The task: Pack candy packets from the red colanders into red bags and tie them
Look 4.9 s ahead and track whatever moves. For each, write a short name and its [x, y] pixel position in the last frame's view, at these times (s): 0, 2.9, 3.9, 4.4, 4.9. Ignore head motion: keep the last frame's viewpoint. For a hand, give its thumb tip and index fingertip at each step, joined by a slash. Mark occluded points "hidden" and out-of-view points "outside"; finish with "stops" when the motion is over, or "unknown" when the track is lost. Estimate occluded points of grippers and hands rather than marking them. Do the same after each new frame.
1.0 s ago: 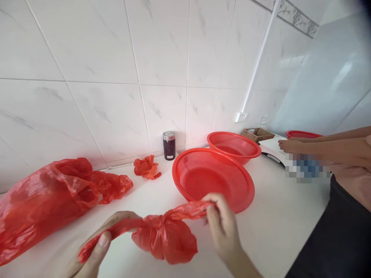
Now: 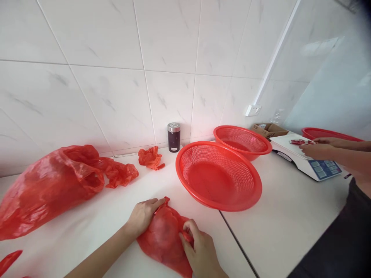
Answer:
small red plastic bag: [151, 158] [151, 158] [153, 158] [148, 220] [158, 226]
right hand: [184, 234]/[184, 235] [158, 246]/[159, 251] unknown

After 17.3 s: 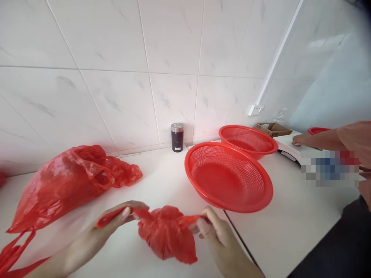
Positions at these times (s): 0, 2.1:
left hand: [136, 205]/[145, 206] [165, 194]/[167, 184]
right hand: [197, 219]/[200, 231] [197, 227]/[198, 240]

